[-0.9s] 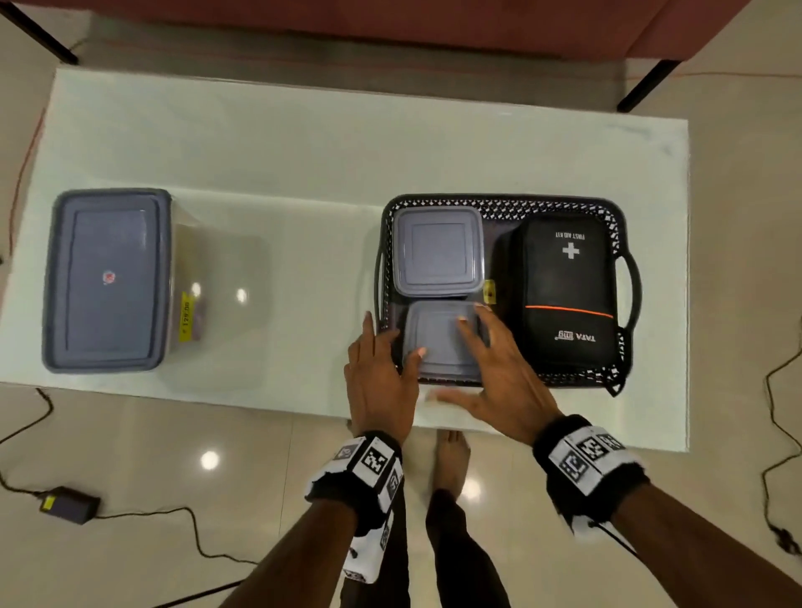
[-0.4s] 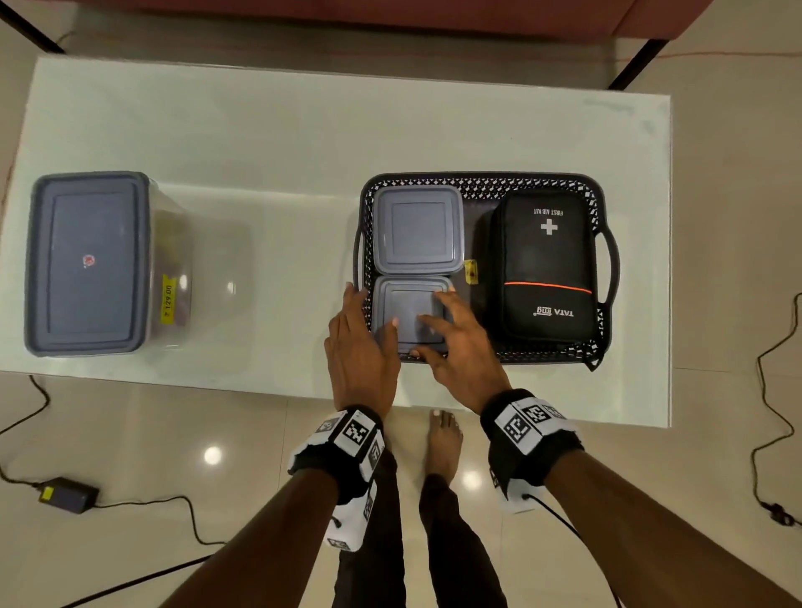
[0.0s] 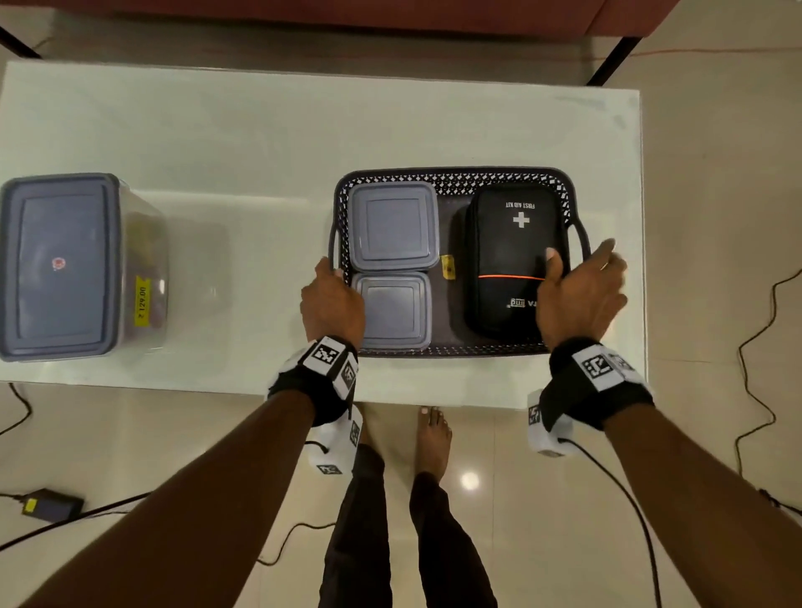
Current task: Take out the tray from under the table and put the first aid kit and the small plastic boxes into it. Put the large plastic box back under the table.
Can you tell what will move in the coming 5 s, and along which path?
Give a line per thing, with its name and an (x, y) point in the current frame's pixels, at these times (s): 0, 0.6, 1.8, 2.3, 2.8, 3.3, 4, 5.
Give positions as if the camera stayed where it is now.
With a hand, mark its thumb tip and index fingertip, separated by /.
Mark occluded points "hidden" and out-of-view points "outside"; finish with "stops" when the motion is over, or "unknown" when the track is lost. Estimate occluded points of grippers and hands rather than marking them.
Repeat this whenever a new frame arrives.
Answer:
dark perforated plastic tray: (456, 261) (462, 353) (451, 380) (446, 368) (439, 368) stops
small plastic box with grey lid: (391, 310) (398, 410) (418, 380) (416, 369) hidden hidden hidden hidden
large clear plastic box with blue-grey lid: (61, 265) (61, 265) (61, 265) (61, 265) (61, 265) (61, 265) (71, 287) (130, 397)
left hand: (340, 274)/(328, 263) (341, 388)/(334, 378) (421, 393)/(391, 369) (428, 414)/(393, 360) (393, 497)/(354, 444) (11, 375)/(1, 372) outside/(40, 325) (95, 418)/(110, 420)
right hand: (552, 251)/(604, 241) (596, 380)/(596, 382) (474, 400)/(499, 372) (488, 377)/(501, 368) (469, 471)/(502, 430) (132, 385)/(200, 318) (73, 340)/(120, 324) (138, 423)/(156, 422)

